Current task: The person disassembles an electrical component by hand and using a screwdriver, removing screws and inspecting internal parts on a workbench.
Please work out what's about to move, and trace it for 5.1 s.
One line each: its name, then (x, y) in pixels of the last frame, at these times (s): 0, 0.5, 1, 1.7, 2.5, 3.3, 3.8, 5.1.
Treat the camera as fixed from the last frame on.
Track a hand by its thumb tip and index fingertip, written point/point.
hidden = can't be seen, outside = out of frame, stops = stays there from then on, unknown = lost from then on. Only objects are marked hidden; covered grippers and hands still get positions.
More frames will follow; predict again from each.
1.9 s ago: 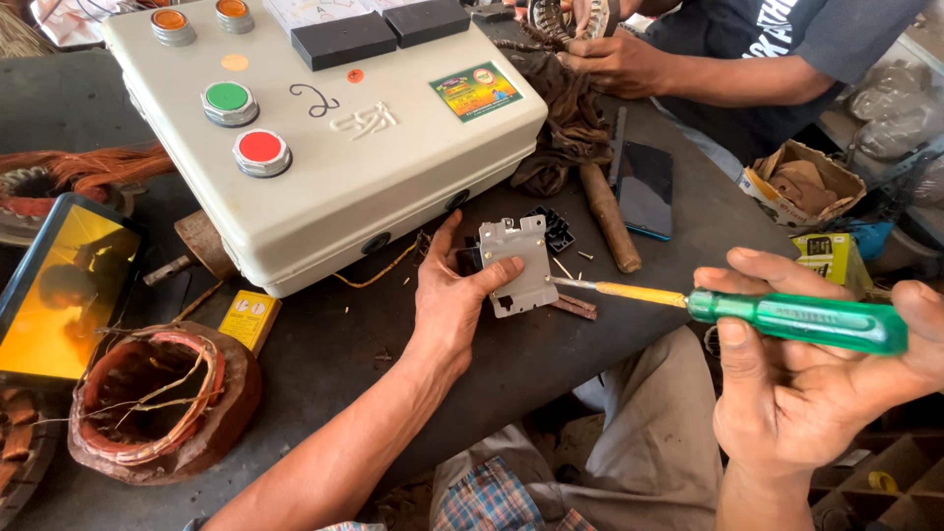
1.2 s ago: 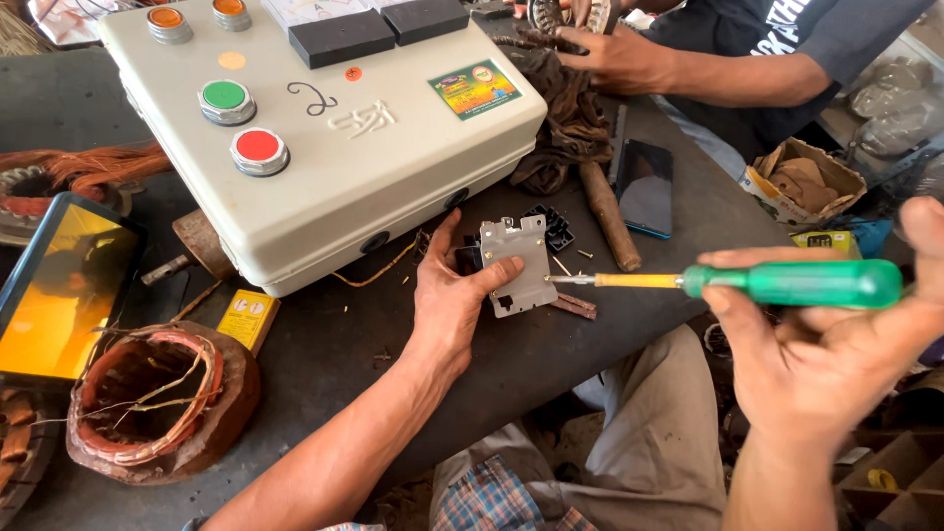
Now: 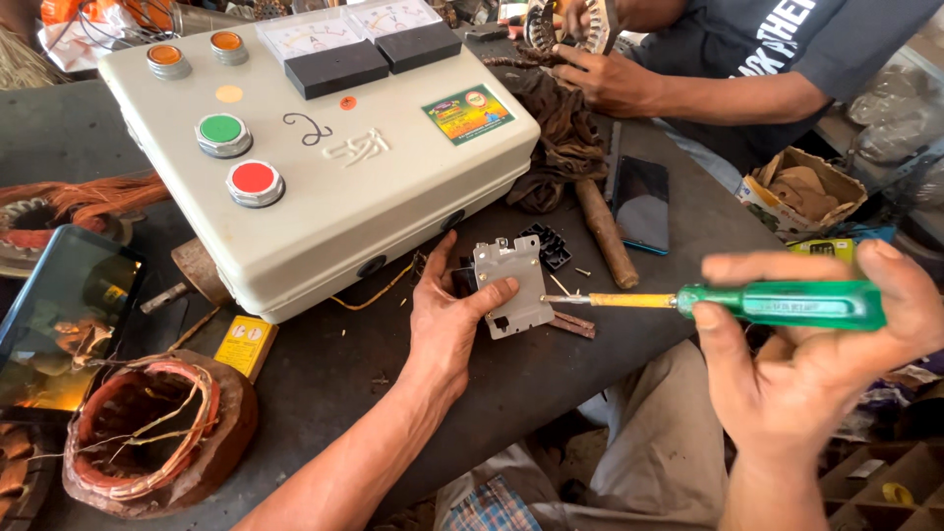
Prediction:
green-handled screwdriver with yellow shaft: (711, 301) (710, 297) (708, 301) (708, 300) (710, 291) (711, 301) (658, 310) (624, 291)
right hand: (696, 290)/(868, 246) (710, 301)/(865, 249) (694, 291)/(851, 237) (700, 285)/(849, 241) (708, 290)/(835, 243) (705, 301)/(849, 263) (655, 303)/(818, 291) (618, 290)/(767, 223)

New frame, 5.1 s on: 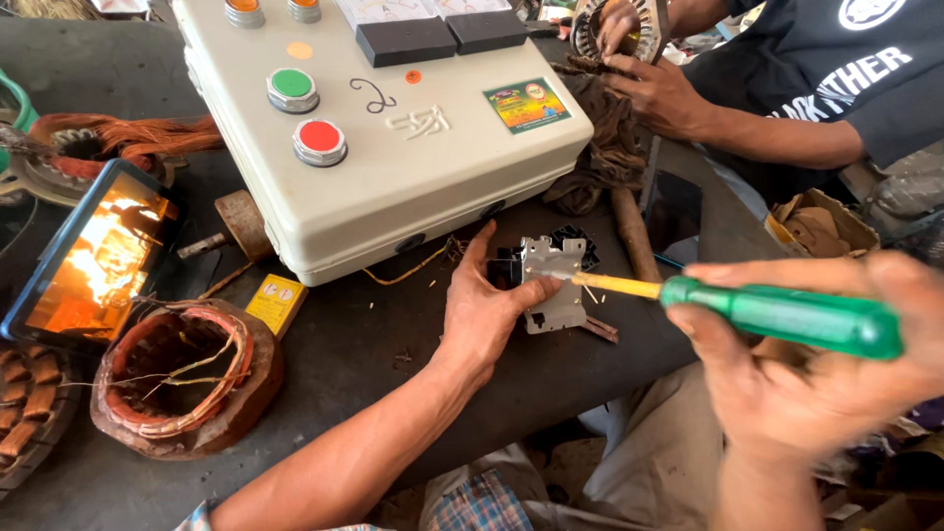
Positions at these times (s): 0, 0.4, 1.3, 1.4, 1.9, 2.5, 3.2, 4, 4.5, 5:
green-handled screwdriver with yellow shaft: (699, 298) (704, 298) (711, 291) (711, 290) (712, 290) (713, 288) (714, 282) (708, 289) (714, 283) (702, 284)
right hand: (681, 298)/(882, 248) (691, 282)/(890, 261) (700, 300)/(895, 240) (691, 298)/(894, 238) (674, 278)/(888, 232) (672, 282)/(898, 238) (693, 280)/(883, 225) (676, 283)/(873, 238) (677, 291)/(859, 229) (685, 296)/(846, 242)

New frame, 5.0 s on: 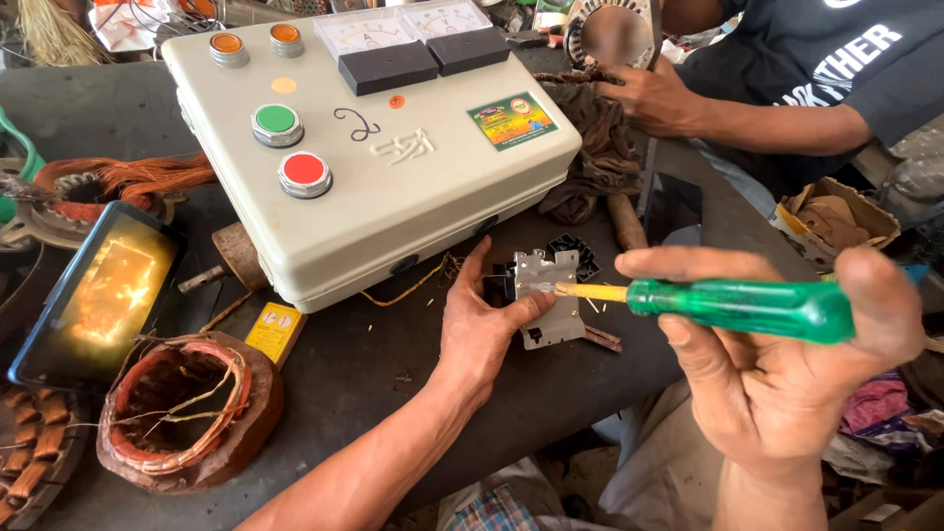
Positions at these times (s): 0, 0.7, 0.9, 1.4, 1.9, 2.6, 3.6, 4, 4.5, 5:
green-handled screwdriver with yellow shaft: (676, 299) (777, 302) (773, 317) (766, 301) (756, 293) (750, 306) (703, 358) (682, 362) (685, 374) (711, 348)
right hand: (663, 310)/(808, 253) (769, 299)/outside (777, 316)/(941, 320) (770, 291)/(927, 297) (757, 279)/(909, 275) (752, 314)/(912, 311) (703, 359)/(849, 361) (675, 370)/(806, 350) (674, 384)/(814, 368) (711, 348)/(882, 372)

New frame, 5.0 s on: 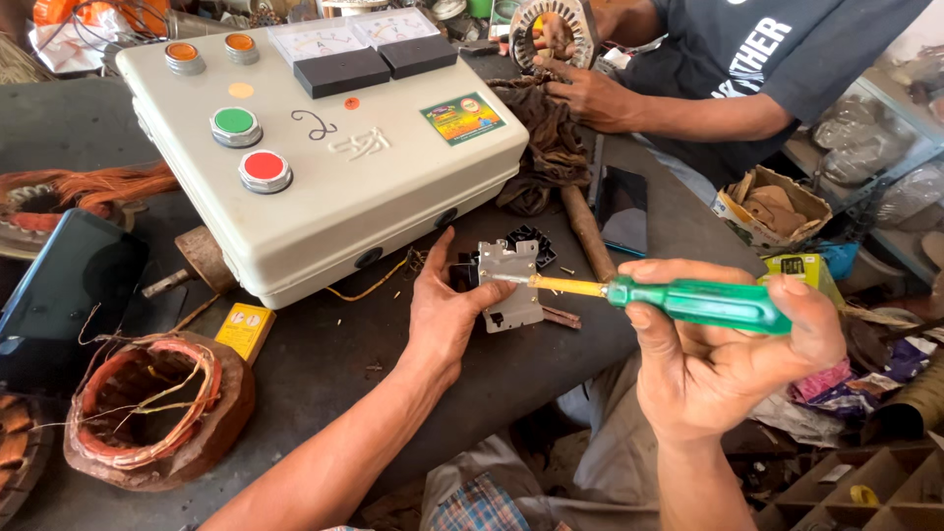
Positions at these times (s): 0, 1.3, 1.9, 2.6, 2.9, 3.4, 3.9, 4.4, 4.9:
green-handled screwdriver with yellow shaft: (634, 294) (602, 284) (688, 321) (679, 329) (674, 333) (701, 284) (577, 270) (585, 271) (587, 274)
black electrical contactor with metal base plate: (501, 285) (501, 284) (504, 283) (504, 284) (505, 284) (504, 271) (530, 288) (546, 303) (548, 316)
left hand: (510, 287)/(453, 230) (510, 286)/(451, 227) (515, 285)/(455, 227) (513, 284)/(457, 230) (514, 287)/(457, 229) (519, 307)/(468, 201) (506, 329)/(546, 212) (513, 338)/(567, 231) (512, 347)/(577, 254)
right hand: (637, 296)/(762, 293) (592, 290)/(695, 259) (701, 319)/(808, 328) (687, 330)/(762, 344) (679, 330)/(757, 338) (705, 287)/(790, 303) (585, 294)/(597, 289) (594, 292)/(601, 280) (605, 293)/(606, 279)

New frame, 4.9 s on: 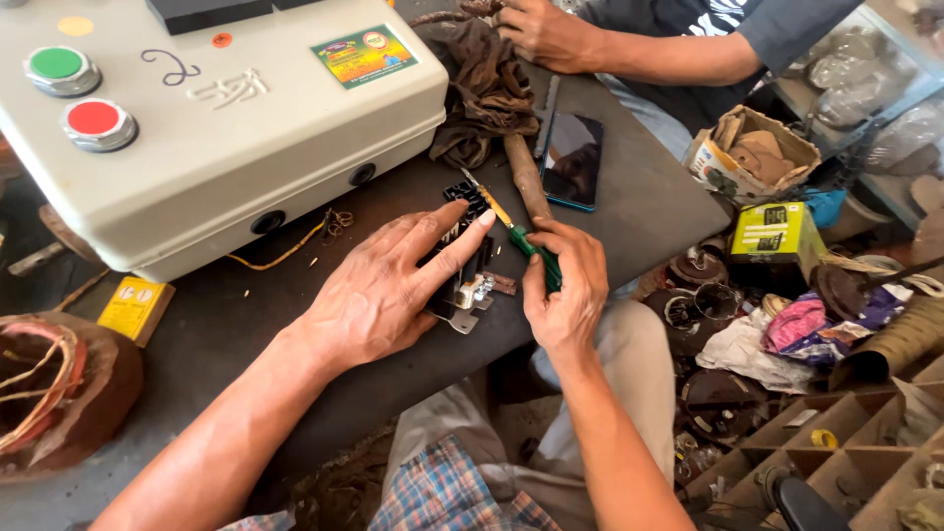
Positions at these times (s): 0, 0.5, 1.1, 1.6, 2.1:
green-handled screwdriver with yellow shaft: (516, 235) (516, 236) (522, 240) (527, 248) (529, 252)
black electrical contactor with metal base plate: (460, 283) (467, 307) (463, 309) (437, 307) (426, 340)
left hand: (427, 318)/(486, 213) (427, 331)/(479, 248) (436, 329)/(472, 256) (411, 334)/(453, 263) (416, 380)/(405, 288)
right hand: (538, 256)/(536, 240) (531, 265)/(527, 243) (530, 265)/(525, 244) (532, 270)/(531, 251) (534, 276)/(533, 256)

